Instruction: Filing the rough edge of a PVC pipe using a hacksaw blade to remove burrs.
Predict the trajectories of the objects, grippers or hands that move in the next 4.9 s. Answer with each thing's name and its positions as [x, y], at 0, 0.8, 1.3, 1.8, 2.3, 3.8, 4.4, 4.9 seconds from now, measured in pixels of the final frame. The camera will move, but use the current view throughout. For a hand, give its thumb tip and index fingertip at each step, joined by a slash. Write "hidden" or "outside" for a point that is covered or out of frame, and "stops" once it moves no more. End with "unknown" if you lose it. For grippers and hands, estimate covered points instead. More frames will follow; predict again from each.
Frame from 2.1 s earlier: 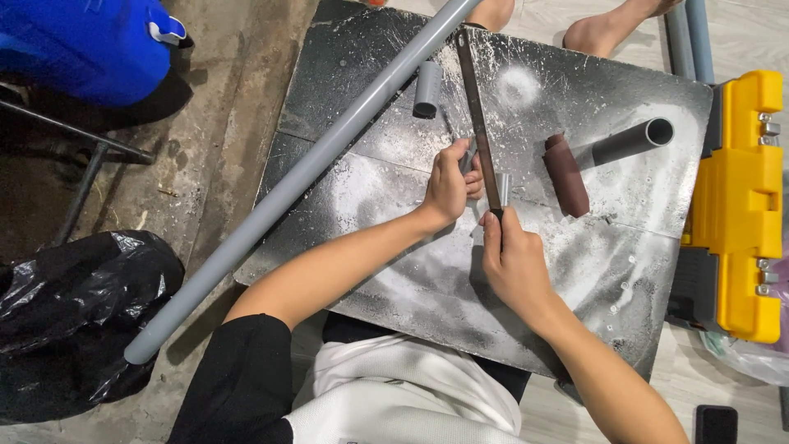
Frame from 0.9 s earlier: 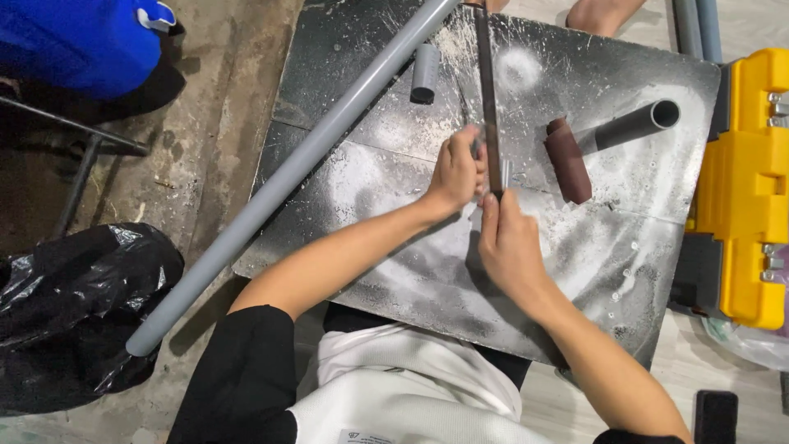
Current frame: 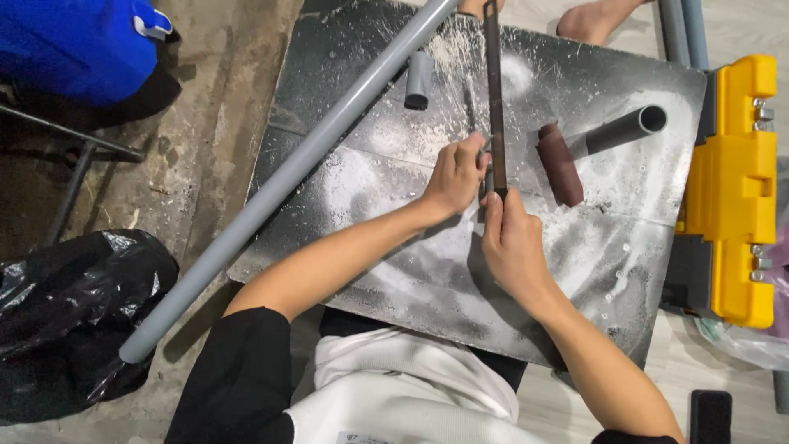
black hacksaw: [496, 109] [546, 81] [513, 94] [498, 95] [497, 98] [489, 101] stops
short gray PVC pipe piece: [480, 160] [505, 176] [471, 154] [474, 159] stops
left hand: [475, 132]/[480, 172] [501, 159]/[488, 189] [462, 123]/[475, 159] [470, 128]/[483, 163] [474, 131]/[487, 165] stops
right hand: [495, 194]/[485, 210] [522, 168]/[510, 180] [512, 184]/[514, 181] [508, 186]/[491, 181] [504, 188]/[492, 183] [498, 190]/[485, 188] [502, 188]/[486, 189] [494, 198]/[484, 204]

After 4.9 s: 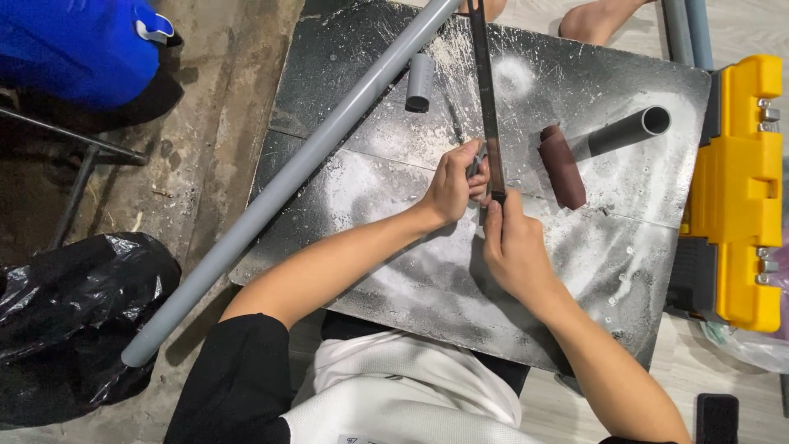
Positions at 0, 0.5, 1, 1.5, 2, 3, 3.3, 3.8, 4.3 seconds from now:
black hacksaw: [488, 109] [491, 115] [498, 108] [535, 97] [482, 111] [475, 116] stops
short gray PVC pipe piece: [475, 165] [475, 166] [483, 171] [467, 156] [464, 160] [463, 161] [463, 159] [470, 154] [466, 144]
left hand: [471, 141]/[487, 171] [473, 142]/[486, 172] [483, 148]/[480, 181] [470, 132]/[477, 161] [463, 133]/[478, 161] [456, 132]/[477, 162] [459, 133]/[476, 162] [463, 133]/[477, 163] [464, 121]/[473, 159]
right hand: [493, 203]/[483, 209] [492, 205]/[485, 215] [495, 200]/[483, 210] [519, 189]/[502, 193] [491, 200]/[475, 207] [487, 204]/[476, 213] [487, 206]/[478, 217] stops

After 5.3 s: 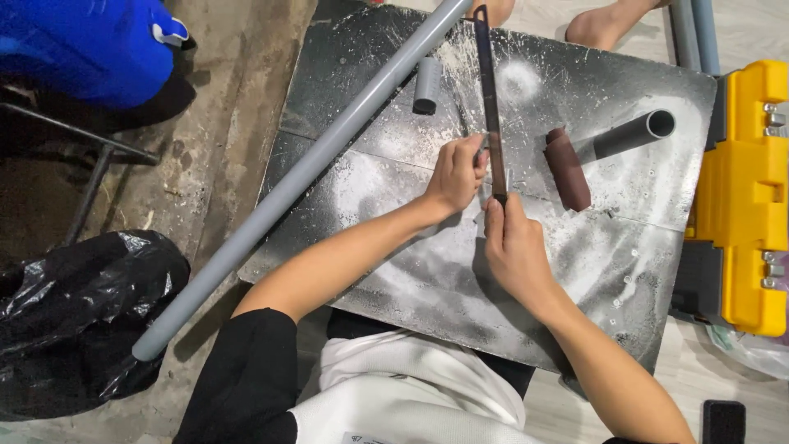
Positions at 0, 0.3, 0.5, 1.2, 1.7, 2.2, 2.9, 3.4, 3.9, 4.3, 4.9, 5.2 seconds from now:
black hacksaw: [491, 115] [493, 115] [485, 123] [501, 111] [520, 97] [496, 104] [495, 106] [491, 112] [488, 114] [484, 126] [482, 123] [489, 120]
short gray PVC pipe piece: [478, 158] [479, 157] [472, 143] [484, 160] [504, 177] [474, 159] [477, 160] [478, 163] [477, 165] [472, 147] [469, 141] [477, 147]
left hand: [478, 134]/[481, 168] [481, 136]/[485, 169] [470, 118]/[479, 153] [486, 140]/[484, 174] [499, 163]/[490, 194] [475, 133]/[477, 166] [477, 138]/[484, 167] [476, 142]/[489, 167] [477, 144]/[483, 172] [468, 128]/[476, 162] [471, 126]/[473, 157] [474, 125]/[478, 162]
right hand: [494, 202]/[486, 216] [492, 201]/[485, 214] [492, 208]/[483, 221] [498, 199]/[487, 211] [509, 190]/[500, 201] [500, 196]/[488, 202] [497, 198]/[484, 208] [495, 202]/[485, 214] stops

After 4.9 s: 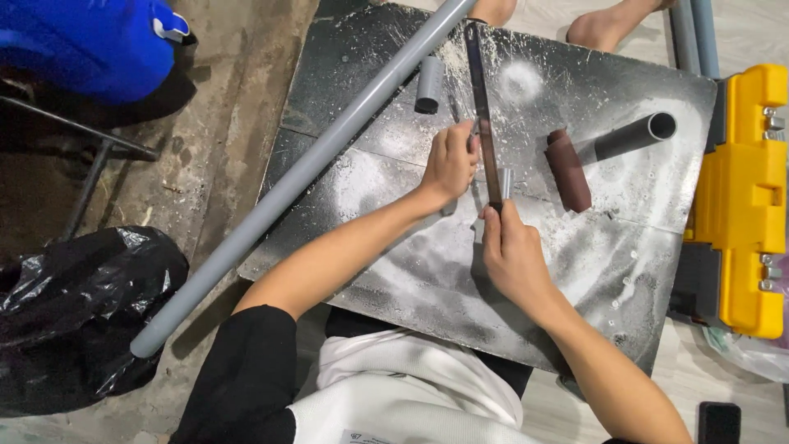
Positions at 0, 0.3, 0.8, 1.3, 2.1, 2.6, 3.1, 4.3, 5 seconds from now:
black hacksaw: [485, 125] [492, 121] [495, 120] [494, 117] [506, 107] [509, 105] [492, 120] [508, 109] [503, 107]
short gray PVC pipe piece: [471, 142] [478, 149] [479, 148] [479, 147] [487, 161] [494, 164] [481, 146] [492, 160] [492, 159]
left hand: [473, 127]/[474, 158] [476, 127]/[479, 164] [479, 126]/[482, 161] [481, 123]/[484, 160] [487, 139]/[485, 178] [489, 141]/[489, 181] [481, 125]/[486, 164] [496, 141]/[486, 172] [493, 145]/[488, 172]
right hand: [490, 211]/[484, 223] [495, 207]/[486, 220] [492, 206]/[483, 219] [491, 206]/[486, 219] [500, 201]/[489, 213] [500, 195]/[490, 207] [493, 206]/[485, 219] [504, 196]/[491, 209] [506, 196]/[490, 204]

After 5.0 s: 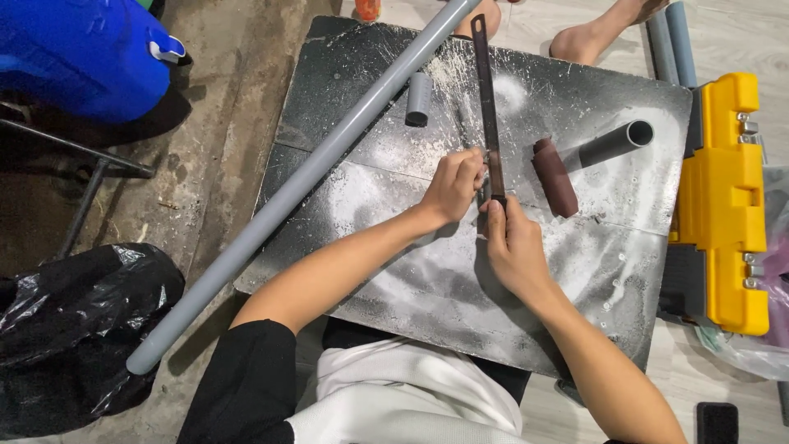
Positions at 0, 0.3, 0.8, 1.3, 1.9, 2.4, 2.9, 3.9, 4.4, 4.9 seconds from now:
black hacksaw: [489, 120] [500, 112] [578, 111] [493, 117] [488, 118] [483, 117] [482, 117] [476, 130] [469, 139] [472, 135]
short gray PVC pipe piece: [481, 169] [488, 172] [473, 171] [469, 169] [467, 169] [466, 169] [466, 170] [463, 162] [454, 149] [457, 151]
left hand: [482, 156]/[478, 182] [487, 163]/[480, 192] [475, 150]/[475, 175] [467, 146]/[475, 172] [467, 142]/[476, 170] [467, 144]/[478, 168] [464, 147]/[481, 167] [466, 141]/[472, 162] [455, 128]/[462, 150] [460, 132]/[467, 155]
right hand: [495, 203]/[481, 212] [497, 200]/[482, 213] [548, 196]/[524, 198] [504, 206]/[480, 204] [499, 205]/[477, 207] [497, 205]/[475, 207] [498, 205]/[475, 212] [488, 210]/[483, 220] [484, 217]/[479, 228] [485, 214]/[480, 227]

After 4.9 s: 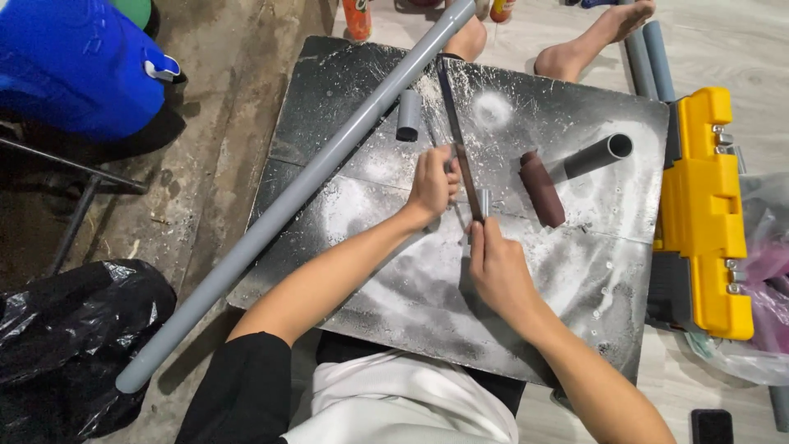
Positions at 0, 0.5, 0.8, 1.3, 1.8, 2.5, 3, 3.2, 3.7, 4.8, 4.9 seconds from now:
black hacksaw: [461, 150] [466, 145] [464, 144] [464, 146] [479, 139] [483, 136] [481, 137] [474, 139] [470, 144] [467, 153] [473, 146]
short gray PVC pipe piece: [448, 165] [455, 172] [453, 165] [452, 163] [461, 170] [467, 170] [461, 175] [458, 175] [454, 166] [452, 160] [458, 168]
left hand: [450, 147]/[457, 169] [458, 154]/[462, 180] [454, 146]/[459, 171] [458, 144]/[464, 173] [470, 171]/[482, 166] [479, 177]/[483, 182] [450, 145]/[476, 173] [443, 132]/[470, 174] [440, 131]/[463, 170] [442, 136]/[460, 170] [450, 143]/[464, 178]
right hand: [475, 226]/[471, 238] [478, 219]/[473, 235] [476, 218]/[472, 231] [479, 220]/[472, 231] [489, 218]/[480, 228] [495, 215]/[487, 225] [492, 216]/[480, 224] [485, 218]/[477, 226] [477, 222]/[470, 231] stops

